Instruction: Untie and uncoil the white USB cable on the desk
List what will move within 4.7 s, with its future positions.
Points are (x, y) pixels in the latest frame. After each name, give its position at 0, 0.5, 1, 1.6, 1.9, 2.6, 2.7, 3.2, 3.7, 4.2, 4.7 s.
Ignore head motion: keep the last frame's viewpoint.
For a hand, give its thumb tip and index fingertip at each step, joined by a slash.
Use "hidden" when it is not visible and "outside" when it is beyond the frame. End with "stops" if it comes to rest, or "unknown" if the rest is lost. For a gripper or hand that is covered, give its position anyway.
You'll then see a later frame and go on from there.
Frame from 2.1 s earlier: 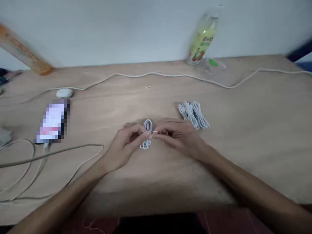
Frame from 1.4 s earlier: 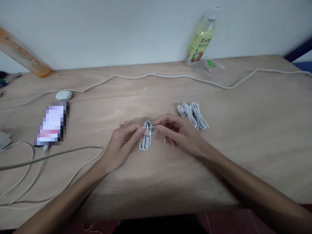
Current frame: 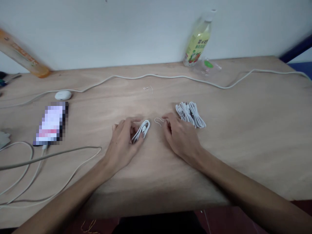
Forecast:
white USB cable: (142, 131) (140, 129) (128, 132) (130, 133) (131, 133) (129, 131) (129, 131) (131, 132) (129, 130) (131, 131) (129, 128)
white twist tie: (158, 121) (158, 121) (156, 121) (148, 132) (148, 135) (147, 133) (147, 132) (148, 128) (147, 126) (148, 128) (151, 123)
left hand: (142, 133)/(141, 122) (135, 129)/(144, 125) (137, 123)/(140, 127) (145, 130)/(144, 133) (147, 129)/(144, 136) (144, 128)/(143, 132) (145, 129)/(144, 132) (147, 129)/(139, 140) (148, 126)/(140, 137) (147, 130)/(141, 138) (143, 126)/(141, 124)
right hand: (164, 121)/(161, 121) (163, 122)/(162, 124) (156, 125)/(156, 125) (146, 132)/(149, 137) (148, 136)/(150, 138) (148, 133)/(150, 137) (149, 131)/(150, 136) (144, 135)/(148, 138) (147, 132)/(148, 136) (148, 134)/(153, 140) (154, 127)/(151, 130)

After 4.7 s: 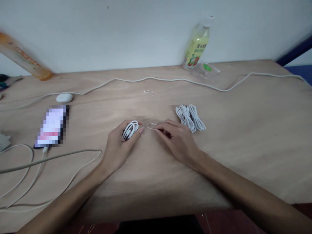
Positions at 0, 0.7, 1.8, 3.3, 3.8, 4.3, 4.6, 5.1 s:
white USB cable: (130, 131) (130, 129) (133, 126) (144, 136) (144, 137) (145, 137) (145, 138) (145, 140)
white twist tie: (152, 125) (156, 124) (159, 123) stops
left hand: (143, 128)/(142, 126) (140, 128)/(141, 126) (139, 123)/(144, 123) (147, 134)/(158, 129) (147, 135)/(156, 123) (146, 134)/(155, 127) stops
right hand: (154, 129)/(151, 133) (159, 125)/(159, 130) (163, 126)/(160, 127) (148, 142)/(148, 139) (149, 142)/(146, 139) (151, 142)/(147, 140) (151, 140)/(148, 143) (151, 141)/(150, 144)

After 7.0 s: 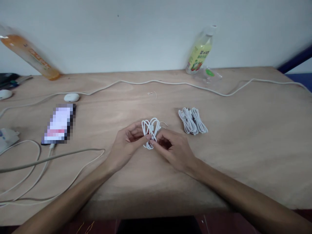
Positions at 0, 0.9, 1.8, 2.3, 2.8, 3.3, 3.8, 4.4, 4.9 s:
white USB cable: (151, 132) (148, 130) (158, 133) (145, 126) (149, 131) (150, 131) (150, 128) stops
left hand: (156, 136)/(154, 125) (148, 131)/(148, 122) (153, 130)/(164, 129) (140, 120)/(145, 108) (147, 122)/(152, 113) (146, 123)/(151, 113) (142, 123)/(151, 115) (144, 122)/(146, 109) (138, 118)/(149, 112)
right hand: (151, 141)/(157, 147) (155, 134)/(164, 145) (143, 149)/(148, 158) (151, 141)/(156, 155) (157, 127)/(157, 143) (164, 124)/(165, 140) (165, 120)/(162, 133) (164, 119)/(152, 120) (161, 122)/(156, 133)

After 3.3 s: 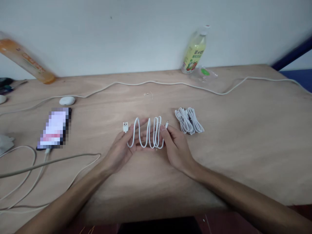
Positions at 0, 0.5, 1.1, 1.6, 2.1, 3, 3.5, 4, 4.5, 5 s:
left hand: (141, 125)/(148, 114) (138, 125)/(147, 116) (140, 124)/(142, 110) (134, 120)/(145, 113) (132, 118)/(141, 108) (129, 118)/(146, 114) (129, 119)/(144, 112) (135, 122)/(147, 115) (134, 121)/(146, 115) (138, 123)/(146, 114)
right hand: (160, 125)/(161, 141) (160, 121)/(158, 134) (159, 120)/(149, 122) (156, 123)/(152, 135) (161, 118)/(149, 126) (162, 116)/(146, 124) (162, 116)/(147, 126) (162, 117)/(147, 126) (163, 116)/(146, 123) (158, 120)/(150, 125)

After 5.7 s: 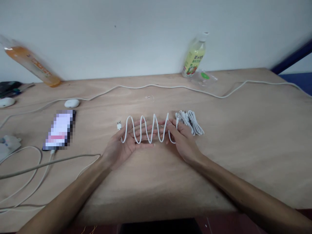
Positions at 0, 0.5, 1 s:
left hand: (132, 123)/(145, 117) (133, 122)/(137, 109) (132, 120)/(137, 109)

